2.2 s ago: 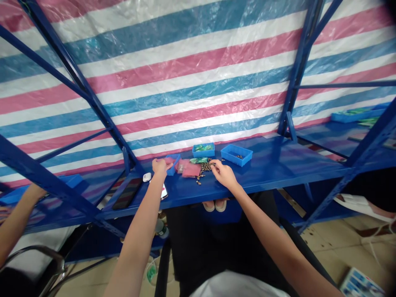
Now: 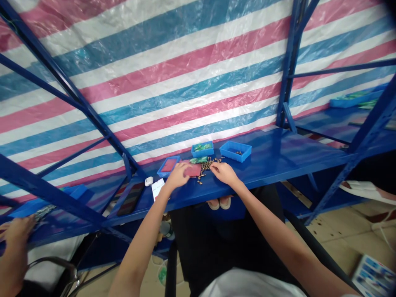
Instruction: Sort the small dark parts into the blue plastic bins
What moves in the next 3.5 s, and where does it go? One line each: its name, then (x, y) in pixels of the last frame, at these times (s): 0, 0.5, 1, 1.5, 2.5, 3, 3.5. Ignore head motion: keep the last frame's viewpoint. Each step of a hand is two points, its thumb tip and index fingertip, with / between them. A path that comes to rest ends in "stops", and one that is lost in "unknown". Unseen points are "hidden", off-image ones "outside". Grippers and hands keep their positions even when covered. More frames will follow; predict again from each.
pink plastic bag with small parts: (192, 170) (190, 169) (183, 163) (198, 166) (188, 173) (181, 168) (169, 159)
left hand: (186, 175)/(191, 166) (192, 175)/(191, 175) (180, 163)/(179, 164) (193, 165)/(195, 167) (191, 172)/(187, 173) (183, 171)/(180, 169) (167, 162)/(167, 164)

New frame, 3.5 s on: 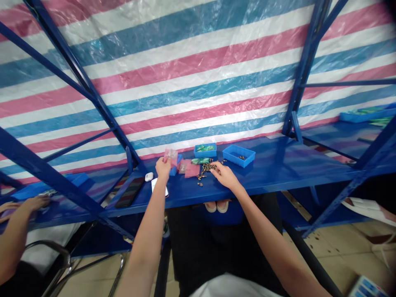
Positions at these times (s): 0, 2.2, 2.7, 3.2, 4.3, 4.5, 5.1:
right hand: (211, 170)/(210, 165) (211, 171)/(213, 175) (211, 171)/(212, 175) (203, 179)/(202, 175) (208, 176)/(203, 173) (207, 177)/(202, 173) (203, 178)/(201, 173)

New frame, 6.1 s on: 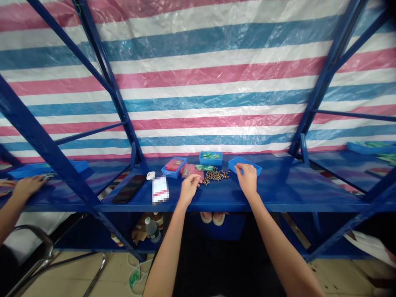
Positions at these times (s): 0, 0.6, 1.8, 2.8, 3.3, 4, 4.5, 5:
left hand: (200, 178)/(201, 177) (203, 179)/(201, 186) stops
right hand: (236, 168)/(235, 167) (219, 181)/(216, 179) (219, 187)/(213, 187) (223, 181)/(225, 183) (224, 182)/(223, 181) (232, 170)/(236, 178) (231, 174)/(229, 173) (225, 180)/(226, 180)

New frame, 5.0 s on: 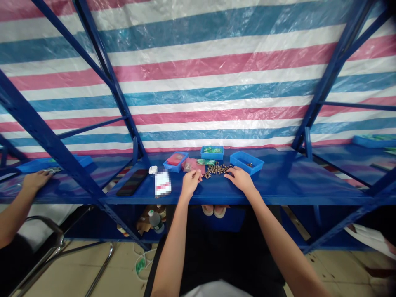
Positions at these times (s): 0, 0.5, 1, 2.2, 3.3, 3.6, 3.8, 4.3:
small dark part: (225, 174) (228, 173) (231, 167) hidden hidden hidden hidden hidden
right hand: (226, 174)/(227, 175) (230, 175)/(227, 174) (233, 170)/(230, 169) (228, 173)/(230, 173) (235, 173)/(237, 175) (230, 173)/(231, 174) (230, 174)/(231, 173) (245, 162)/(246, 162)

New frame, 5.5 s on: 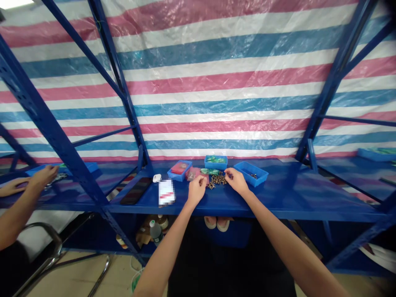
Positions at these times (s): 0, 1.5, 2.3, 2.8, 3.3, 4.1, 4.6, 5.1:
blue plastic bin with dark parts: (251, 173) (251, 172) (243, 167) stops
right hand: (227, 175)/(224, 173) (244, 176)/(242, 170) (239, 173)/(235, 168) (234, 178)/(232, 178) (232, 178)/(235, 179) (229, 171)/(229, 171) (238, 171)/(236, 169) (229, 181)/(226, 180)

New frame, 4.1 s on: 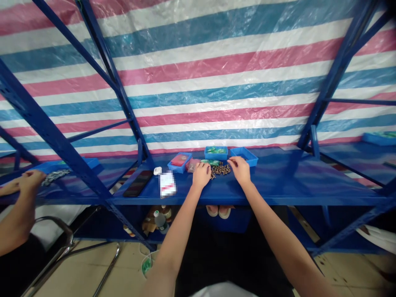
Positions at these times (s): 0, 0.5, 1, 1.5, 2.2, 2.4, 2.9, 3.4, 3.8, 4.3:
right hand: (230, 161)/(229, 161) (239, 161)/(236, 159) (229, 170)/(227, 170) (227, 167)/(227, 168) (240, 158)/(240, 158) (234, 163)/(233, 163) (228, 168)/(227, 168) (224, 168)/(224, 168) (238, 159)/(237, 156) (233, 166)/(234, 167)

